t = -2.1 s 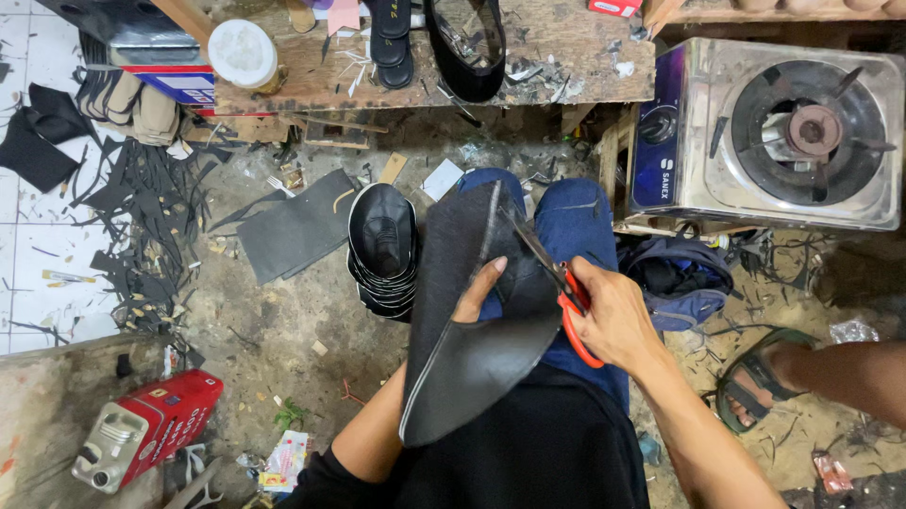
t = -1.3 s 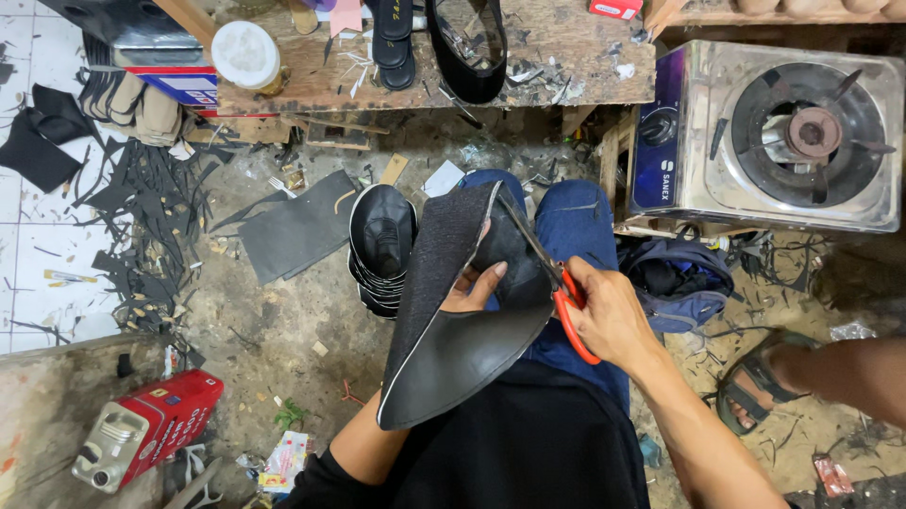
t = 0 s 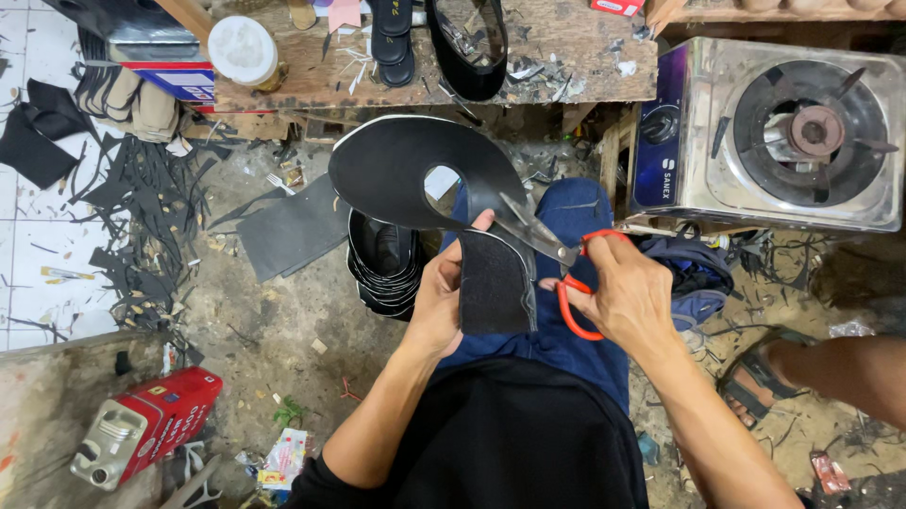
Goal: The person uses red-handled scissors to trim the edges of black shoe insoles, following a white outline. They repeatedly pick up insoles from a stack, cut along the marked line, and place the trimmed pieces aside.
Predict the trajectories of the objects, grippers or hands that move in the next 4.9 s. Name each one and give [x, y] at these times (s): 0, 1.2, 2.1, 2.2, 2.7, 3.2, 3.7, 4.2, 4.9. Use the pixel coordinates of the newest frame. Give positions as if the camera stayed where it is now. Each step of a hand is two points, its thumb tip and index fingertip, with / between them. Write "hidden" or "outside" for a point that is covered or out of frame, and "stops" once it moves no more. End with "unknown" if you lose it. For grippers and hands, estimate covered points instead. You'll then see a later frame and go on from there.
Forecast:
red-handled scissors: [565, 256] [679, 220] [630, 228] [620, 224] [620, 219] [613, 216] [615, 217] [607, 222] [639, 226]
black shoe upper with white edge: [446, 205] [540, 164] [468, 39] stops
black shoe upper with white edge: [382, 240] [382, 240] [382, 240] [382, 240] [378, 221] [380, 221] [382, 212] [391, 205] [550, 243]
left hand: [498, 276]/[489, 216] [502, 271]/[483, 248] [494, 221]/[471, 186] [465, 203]/[456, 191] [418, 235]/[405, 226] [427, 236]/[398, 235] [422, 205]/[394, 209] [372, 219]/[381, 212] [449, 249]/[430, 196]
right hand: [549, 286]/[591, 250] [664, 209]/[637, 215] [588, 229]/[580, 241] [577, 227]/[573, 239] [579, 221]/[582, 228] [574, 220]/[572, 230] [576, 226]/[575, 234] [568, 225]/[569, 237] [553, 253]/[571, 212]

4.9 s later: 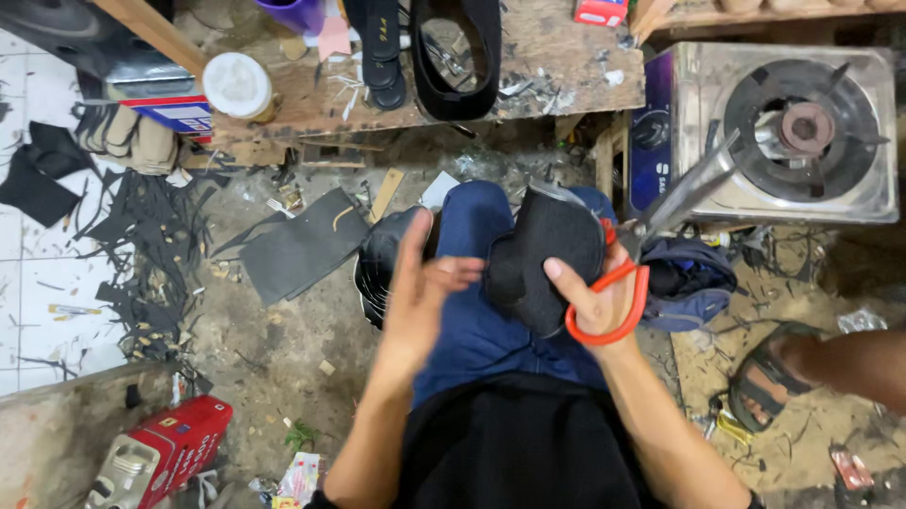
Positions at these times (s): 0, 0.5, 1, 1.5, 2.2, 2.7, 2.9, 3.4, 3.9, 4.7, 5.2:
red-handled scissors: [637, 236] [581, 309] [573, 317] [562, 330] [558, 331] [556, 330] [558, 327] [563, 330] [565, 328] [560, 325] [562, 306]
black shoe upper with white edge: [549, 259] [450, 237] [461, 246] [435, 232] [455, 235] [454, 226] [466, 236] [480, 245] [482, 245] [493, 254] [483, 252]
left hand: [449, 269]/[428, 218] [503, 253]/[485, 195] [515, 267]/[501, 208] [493, 242]/[488, 195] [506, 259]/[496, 204] [508, 253]/[498, 200] [519, 273]/[516, 222] [518, 266]/[513, 217] [523, 276]/[521, 222] [521, 274]/[520, 226] [503, 253]/[510, 223]
right hand: [553, 267]/[568, 225] [586, 336]/[552, 325] [590, 349]/[546, 334] [566, 352]/[553, 363] [573, 350]/[541, 362] [560, 346]/[545, 364] [568, 348]/[544, 354] [573, 356]/[540, 350] [576, 342]/[544, 354] [567, 343]/[551, 363] [577, 317]/[550, 347]

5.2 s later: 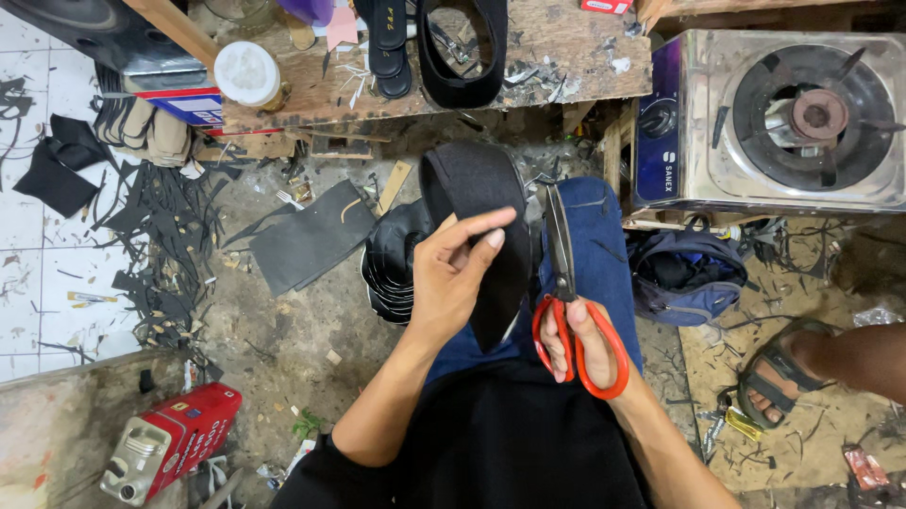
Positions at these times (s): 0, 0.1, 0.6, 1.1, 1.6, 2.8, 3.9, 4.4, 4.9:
red-handled scissors: [565, 291] [562, 293] [561, 301] [630, 265] [711, 253] [654, 238] [584, 280] stops
black shoe upper with white edge: [481, 226] [489, 226] [497, 226] [520, 237] [588, 171] [584, 241] [508, 263] [530, 275] [529, 281]
left hand: [505, 235]/[512, 205] [503, 261]/[495, 201] [508, 257]/[502, 195] [510, 283]/[518, 237] [498, 262]/[514, 245] [529, 283]/[500, 208] [498, 248]/[462, 194] [505, 264]/[485, 213] [505, 266]/[472, 215]
right hand: [579, 301]/[552, 332] [575, 307]/[551, 332] [573, 321]/[544, 332] [582, 284]/[579, 288] [619, 269]/[646, 263] [561, 288]/[581, 249] [565, 315]/[602, 267] [582, 309]/[603, 267] [581, 313]/[603, 284]

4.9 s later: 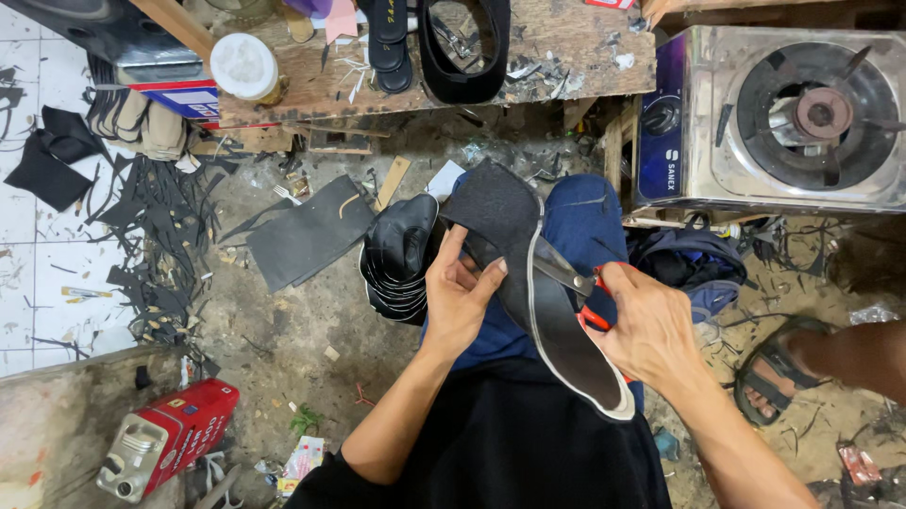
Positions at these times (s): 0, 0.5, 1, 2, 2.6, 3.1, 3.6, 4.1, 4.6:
black shoe upper with white edge: [531, 280] [531, 294] [528, 284] [526, 310] [499, 270] [514, 335] [505, 340] [518, 332] [507, 339]
left hand: [506, 265]/[474, 212] [503, 269]/[480, 214] [484, 252]/[466, 213] [509, 269]/[486, 215] [486, 257]/[453, 214] [509, 269]/[505, 242] [501, 261]/[502, 233] [500, 262]/[494, 227] [510, 274]/[513, 250]
right hand: [583, 312]/[605, 283] [568, 311]/[604, 304] [573, 319]/[603, 302] [592, 314]/[607, 305] [591, 319]/[605, 298] [585, 310]/[605, 291] [584, 308]/[600, 289] [580, 311]/[603, 292] [573, 310]/[607, 305]

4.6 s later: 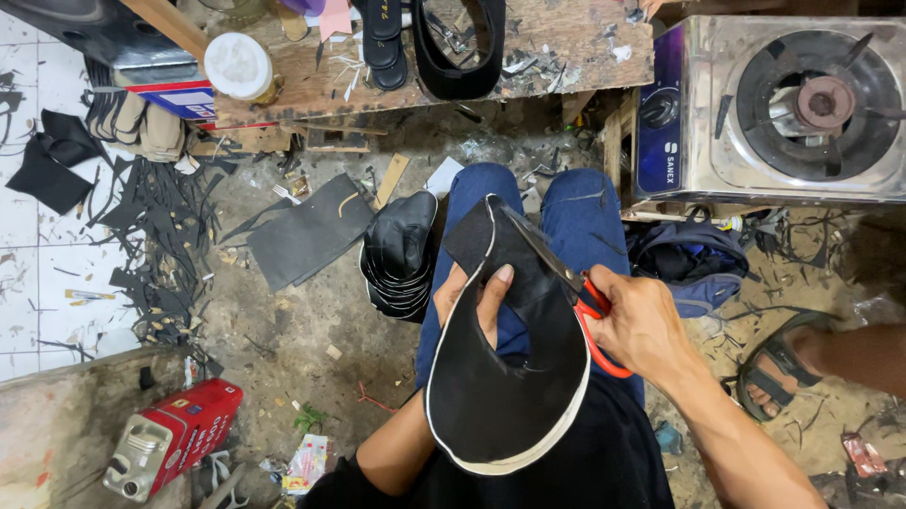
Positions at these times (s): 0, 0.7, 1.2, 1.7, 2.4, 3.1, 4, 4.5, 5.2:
red-handled scissors: [576, 283] [585, 263] [607, 262] [584, 260] [610, 255] [614, 257] [616, 247] [686, 269] [684, 265]
black shoe upper with white edge: [505, 336] [473, 249] [471, 213] [472, 57] [454, 32] stops
black shoe upper with white edge: [401, 235] [401, 235] [401, 235] [401, 235] [401, 235] [382, 197] [496, 204] [595, 212] [613, 271]
left hand: [508, 271]/[510, 247] [512, 283]/[494, 218] [495, 263]/[472, 205] [448, 148]/[410, 106] [453, 213]/[454, 213] [420, 231]/[404, 239] [433, 235]/[438, 250] [520, 270]/[528, 259] [536, 269]/[523, 220]
right hand: [571, 306]/[606, 301] [565, 290]/[610, 252] [580, 274]/[620, 284] [563, 252]/[571, 279] [594, 255]/[586, 278] [600, 260]/[591, 276] [593, 262]/[583, 257] [602, 282]/[628, 266] [606, 278]/[643, 261]

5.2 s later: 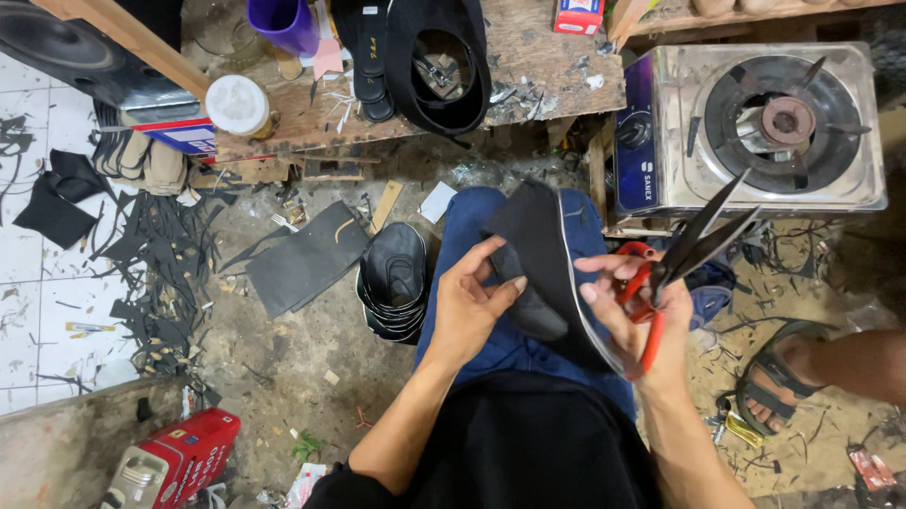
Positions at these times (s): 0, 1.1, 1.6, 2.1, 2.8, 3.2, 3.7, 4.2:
red-handled scissors: [660, 277] [609, 290] [590, 269] [586, 277] [600, 296] [585, 289] [583, 297] [586, 298]
black shoe upper with white edge: [549, 276] [547, 297] [555, 346] [551, 353] [474, 283] [489, 304] [484, 300] [487, 290]
left hand: [522, 286]/[508, 240] [519, 295]/[504, 242] [506, 285]/[511, 259] [526, 304]/[525, 246] [476, 267]/[455, 214] [493, 279]/[464, 230] [496, 274]/[474, 245] [475, 261]/[463, 230]
right hand: [588, 291]/[621, 274] [570, 297]/[596, 275] [566, 287]/[584, 271] [559, 312]/[573, 288] [589, 334]/[628, 283] [579, 319]/[611, 278] [588, 320]/[611, 300] [579, 324]/[611, 306]

